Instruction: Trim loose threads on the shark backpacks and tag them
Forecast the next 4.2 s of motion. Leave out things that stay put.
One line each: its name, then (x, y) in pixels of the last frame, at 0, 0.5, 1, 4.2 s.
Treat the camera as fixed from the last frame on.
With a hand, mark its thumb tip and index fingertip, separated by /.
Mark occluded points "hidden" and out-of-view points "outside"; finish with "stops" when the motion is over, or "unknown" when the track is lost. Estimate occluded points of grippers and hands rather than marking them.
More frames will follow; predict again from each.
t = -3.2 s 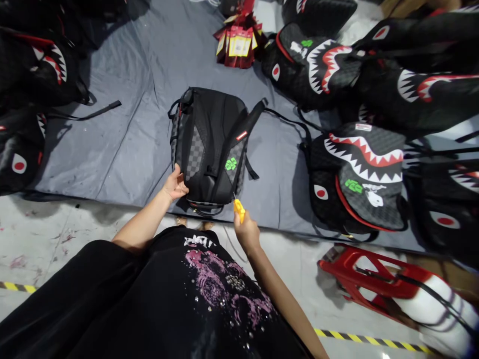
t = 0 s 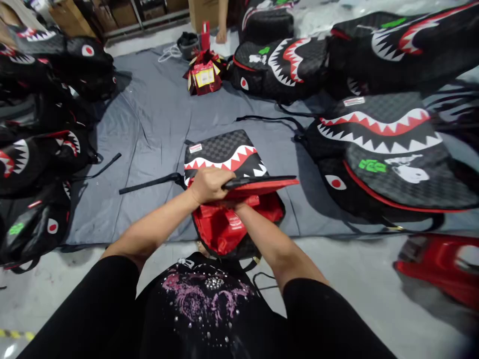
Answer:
yellow air blow gun: hidden hidden (234, 237) (302, 208)
black checkered shark backpack: (228, 187) (211, 186) (206, 189) (219, 184)
left hand: (229, 190)/(236, 188) (221, 182)/(224, 183) (220, 174)/(219, 178) (228, 249)/(233, 245)

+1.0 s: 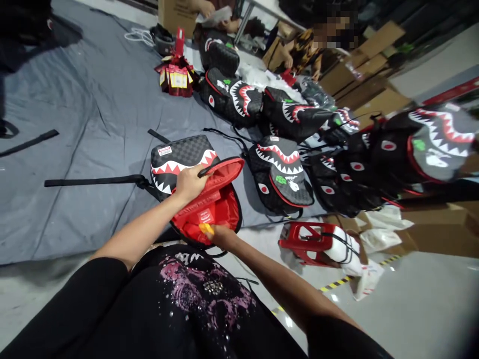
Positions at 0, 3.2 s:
yellow air blow gun: (207, 230) (257, 204)
left hand: (209, 173)/(206, 176) (205, 241)/(207, 237)
right hand: (209, 232)/(213, 230) (241, 210)/(246, 207)

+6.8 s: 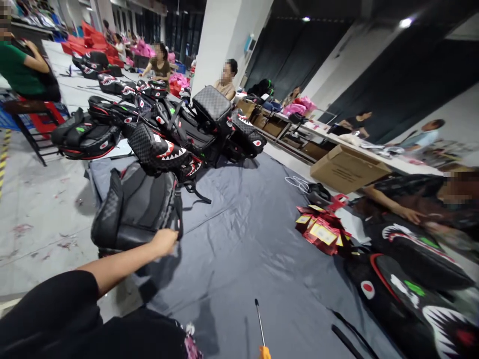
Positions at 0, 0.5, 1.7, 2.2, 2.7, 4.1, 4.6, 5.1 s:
black checkered shark backpack: (138, 211) (226, 302) outside outside outside outside outside outside
left hand: (180, 240)/(178, 237) outside (224, 320)/(221, 305) (212, 303)/(221, 332) outside/(233, 322) outside outside (226, 318)/(231, 338)

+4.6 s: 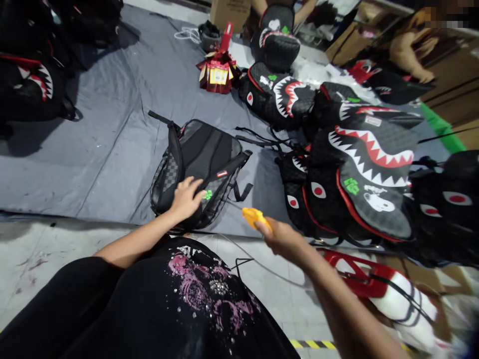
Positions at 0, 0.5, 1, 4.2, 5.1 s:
yellow air blow gun: (254, 218) (205, 229) (213, 232) (214, 236) (221, 204)
black checkered shark backpack: (197, 175) (199, 172) (197, 170) (192, 167) (215, 177)
left hand: (202, 192)/(200, 182) (162, 179)/(171, 184) (161, 174)/(177, 182) (178, 216)/(189, 193) (220, 180)/(214, 182)
right hand: (255, 220)/(257, 229) (205, 233)/(206, 235) (208, 240)/(213, 244) (215, 245)/(213, 250) unknown

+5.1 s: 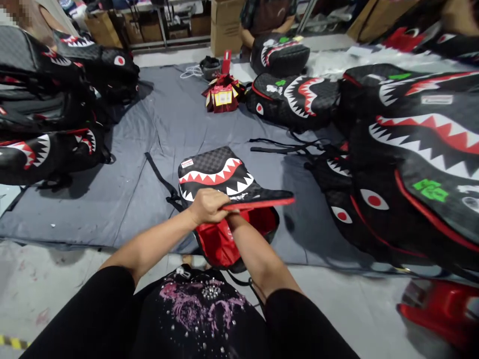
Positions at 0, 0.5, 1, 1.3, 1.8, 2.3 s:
yellow air blow gun: (243, 227) (244, 207) (225, 258) (245, 242) (236, 218) (240, 225)
black checkered shark backpack: (225, 202) (202, 198) (198, 197) (198, 196) (205, 197) (201, 193)
left hand: (230, 205)/(225, 207) (214, 189)/(205, 197) (203, 176)/(196, 188) (207, 181)/(197, 191) (202, 179)/(191, 189) (204, 183)/(195, 189)

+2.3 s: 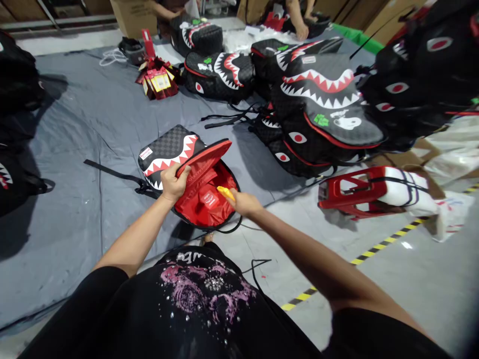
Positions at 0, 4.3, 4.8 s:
black checkered shark backpack: (13, 182) (114, 193) (191, 189)
black checkered shark backpack: hidden outside (12, 313)
left hand: (189, 166)/(180, 177) (126, 187)/(128, 189) (82, 249)/(46, 263)

